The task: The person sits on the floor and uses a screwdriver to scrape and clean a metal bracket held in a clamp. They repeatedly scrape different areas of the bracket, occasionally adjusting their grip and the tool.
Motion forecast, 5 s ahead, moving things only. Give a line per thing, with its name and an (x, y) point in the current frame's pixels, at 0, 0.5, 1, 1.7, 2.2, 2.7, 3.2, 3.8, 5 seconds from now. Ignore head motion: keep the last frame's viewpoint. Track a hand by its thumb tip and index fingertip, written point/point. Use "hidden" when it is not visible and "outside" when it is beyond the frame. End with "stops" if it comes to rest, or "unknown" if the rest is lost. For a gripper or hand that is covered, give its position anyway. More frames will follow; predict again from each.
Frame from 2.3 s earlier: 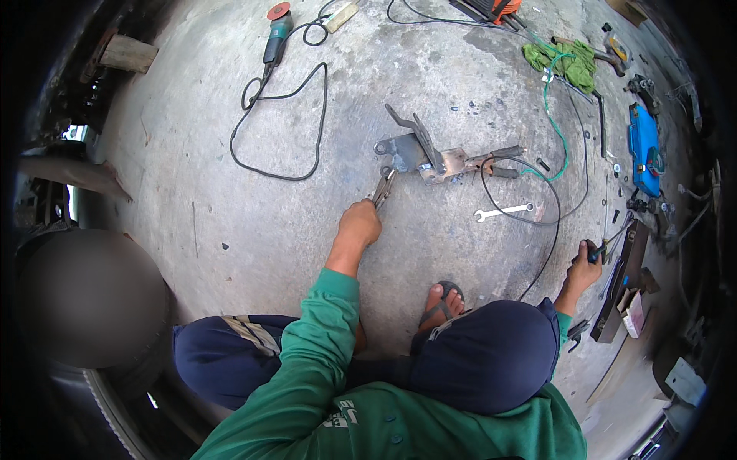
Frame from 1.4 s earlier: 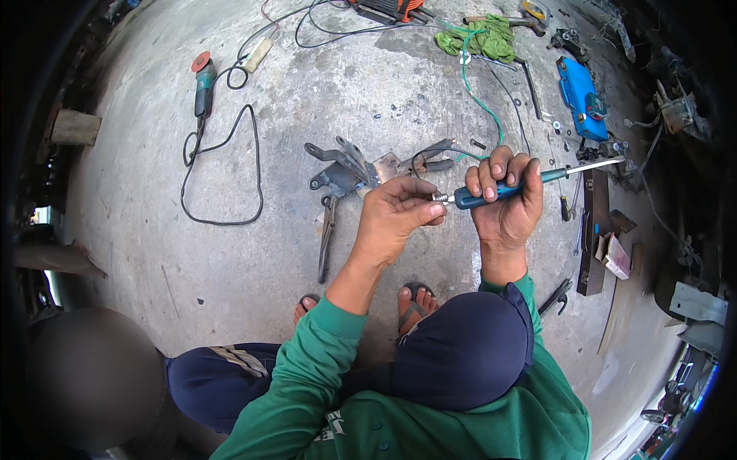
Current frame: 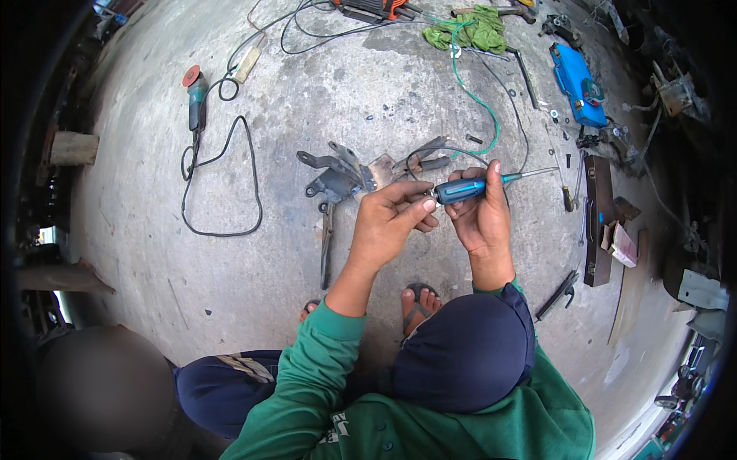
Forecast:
blue-handled screwdriver: (486, 183) (486, 178) (488, 180) (487, 182) (489, 184) (482, 182) (485, 183) (487, 183) (567, 223)
left hand: (429, 203)/(427, 187) (431, 198)/(425, 174) (431, 200)/(428, 177) (428, 200)/(429, 191) (425, 194)/(428, 188) (424, 201)/(425, 184) (430, 199)/(428, 184) (432, 202)/(431, 180) (341, 152)/(340, 128)
right hand: (502, 163)/(468, 175) (496, 158)/(465, 168) (490, 160)/(464, 172) (477, 171)/(461, 177) (467, 177)/(458, 175) (465, 173)/(456, 176) (469, 172)/(458, 176) (472, 171)/(461, 176) (563, 204)/(554, 215)

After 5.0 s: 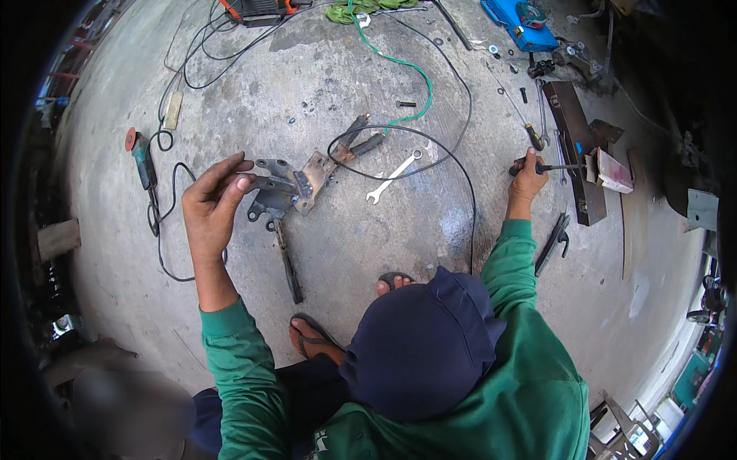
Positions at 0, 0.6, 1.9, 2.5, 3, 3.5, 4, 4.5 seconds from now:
blue-handled screwdriver: (541, 168) (596, 141) (595, 167) (528, 144) (549, 140) (481, 125) (301, 95) (253, 128)
metal locking pliers: (287, 260) (287, 260) (287, 260) (287, 260) (287, 260) (292, 245) (246, 222) (226, 215)
welded metal bracket: (286, 187) (286, 187) (286, 187) (286, 187) (286, 187) (294, 182) (267, 158) (255, 154)
left hand: (250, 182)/(244, 157) (219, 190)/(211, 160) (145, 292)/(141, 271) (172, 296)/(166, 272) (236, 311)/(228, 281) (306, 278)/(293, 278) (250, 247)/(233, 224) (224, 220)/(215, 206)
right hand: (531, 148)/(525, 162) (607, 120)/(587, 140) (579, 137)/(563, 151) (520, 133)/(514, 145) (537, 119)/(525, 130) (468, 148)/(473, 137) (312, 42)/(327, 13) (246, 114)/(242, 78)

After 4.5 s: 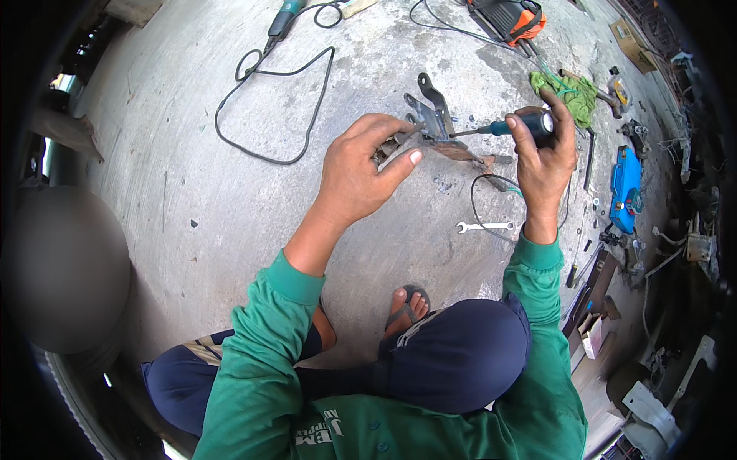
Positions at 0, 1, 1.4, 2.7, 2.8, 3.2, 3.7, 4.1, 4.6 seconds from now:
blue-handled screwdriver: (504, 128) (471, 106) (455, 114) (478, 116) (465, 118) (473, 112) (477, 117) (481, 102) (464, 99)
metal locking pliers: (397, 145) (403, 166) (417, 177) (412, 181) (416, 180) (411, 175) (417, 172) (387, 134) (383, 122)
welded metal bracket: (436, 121) (429, 122) (428, 125) (425, 130) (428, 129) (426, 128) (432, 126) (427, 120) (426, 113)
left hand: (416, 155)/(406, 132) (427, 199)/(427, 178) (449, 222)/(443, 199) (442, 232)/(435, 214) (443, 227)/(437, 210) (438, 221)/(432, 204) (430, 198)/(430, 180) (397, 139)/(400, 122) (405, 131)/(405, 113)
right hand: (514, 117)/(536, 96) (523, 82)/(500, 99) (477, 89)/(457, 96) (540, 109)/(511, 125) (525, 98)/(501, 116) (550, 110)/(518, 130) (529, 98)/(506, 115) (546, 102)/(517, 118) (523, 91)/(501, 110)

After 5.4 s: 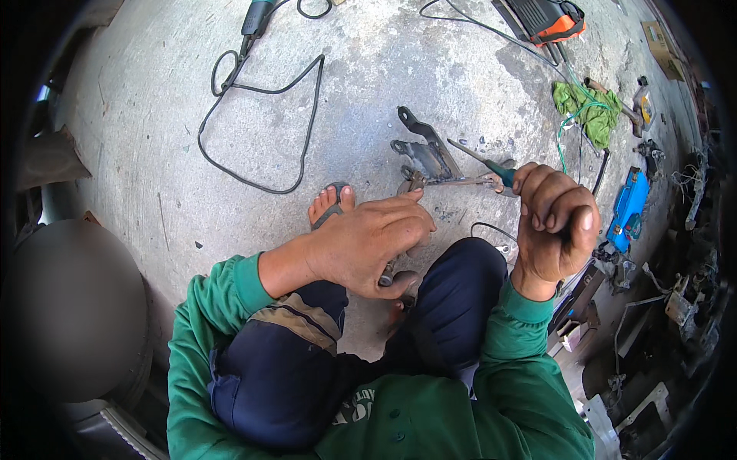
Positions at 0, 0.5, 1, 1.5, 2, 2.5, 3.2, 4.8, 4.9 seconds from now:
blue-handled screwdriver: (508, 176) (502, 161) (476, 154) (467, 152) (496, 149) (463, 146) (489, 165) (485, 167) (495, 171)
metal locking pliers: (398, 228) (408, 216) (388, 213) (370, 194) (350, 174) (391, 213) (392, 217) (383, 220) (382, 218)
welded metal bracket: (431, 155) (423, 144) (430, 142) (422, 136) (410, 130) (418, 142) (423, 143) (418, 147) (417, 145)
left hand: (408, 270)/(413, 248) (422, 266)/(423, 237) (393, 236)/(401, 215) (378, 213)/(390, 182) (365, 194)/(363, 167) (397, 248)/(403, 225) (399, 249)/(411, 226) (393, 242)/(397, 222) (393, 240)/(397, 220)
right hand: (568, 200)/(533, 209) (585, 197)/(549, 211) (533, 170)/(507, 187) (536, 164)/(507, 181) (561, 170)/(525, 189) (538, 170)/(505, 186) (542, 197)/(512, 205) (566, 219)/(525, 221) (559, 215)/(520, 218)

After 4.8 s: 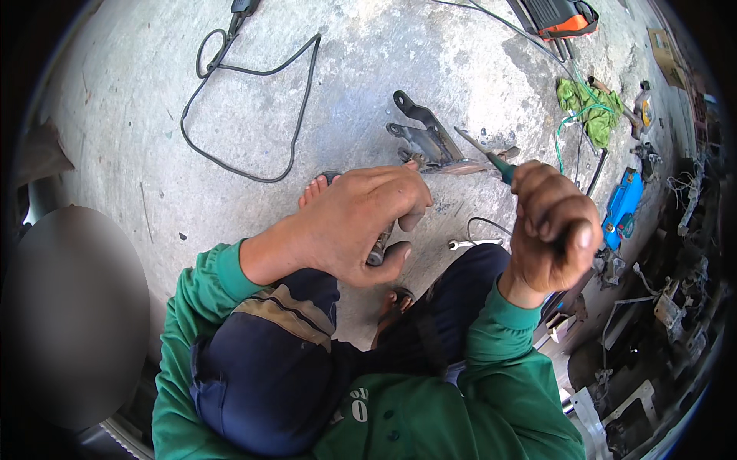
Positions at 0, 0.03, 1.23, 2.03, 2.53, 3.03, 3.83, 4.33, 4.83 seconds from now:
blue-handled screwdriver: (507, 170) (516, 175) (478, 159) (499, 163) (493, 153) (469, 146) (461, 133) (495, 180) (527, 193)
metal locking pliers: (389, 219) (389, 217) (380, 211) (371, 205) (367, 200) (369, 206) (372, 203) (409, 221) (427, 218)
welded metal bracket: (431, 140) (430, 138) (420, 132) (417, 130) (409, 127) (408, 129) (409, 123) (431, 138) (450, 124)
left hand: (399, 242)/(406, 223) (399, 240)/(406, 221) (385, 234)/(394, 216) (384, 226)/(394, 194) (384, 220)/(388, 187) (385, 227)/(399, 191) (385, 229)/(388, 207) (429, 272)/(434, 244) (429, 253)/(450, 248)
right hand: (587, 236)/(542, 230) (580, 230)/(537, 225) (562, 206)/(526, 209) (570, 217)/(528, 214) (562, 207)/(523, 207) (541, 180)/(506, 187) (522, 167)/(492, 175) (553, 196)/(525, 208) (595, 232)/(559, 235)

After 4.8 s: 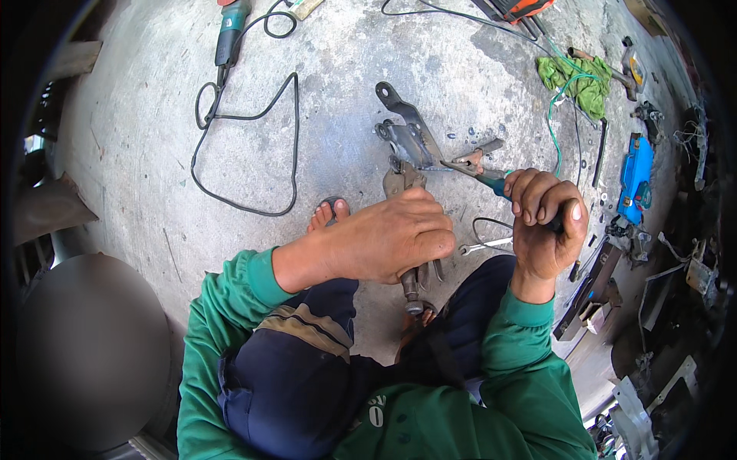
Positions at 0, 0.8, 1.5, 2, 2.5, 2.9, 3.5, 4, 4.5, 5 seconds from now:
blue-handled screwdriver: (497, 184) (428, 154) (372, 139) (356, 152) (394, 148) (372, 143) (358, 155) (371, 154) (402, 160) (412, 143)
metal locking pliers: (408, 230) (372, 224) (343, 219) stops
welded metal bracket: (411, 136) (376, 140) (345, 142) (336, 145) (337, 144) (339, 145) (327, 148) (330, 148) (335, 146) (336, 144)
left hand: (418, 264)/(432, 255) (396, 244)/(391, 229) (368, 254)/(356, 251) (367, 256)/(355, 251) (366, 251)/(355, 248) (367, 259)/(355, 252) (372, 262)/(353, 247) (374, 268)/(358, 246) (369, 255)/(354, 247) (368, 249)/(354, 246)
right hand: (579, 208)/(544, 220) (461, 156)/(443, 147) (444, 123)/(422, 157) (436, 144)/(419, 172) (444, 166)/(433, 189) (434, 125)/(421, 151) (390, 165)/(390, 171) (444, 171)/(444, 190) (461, 195)/(456, 204) (493, 192)/(475, 201)

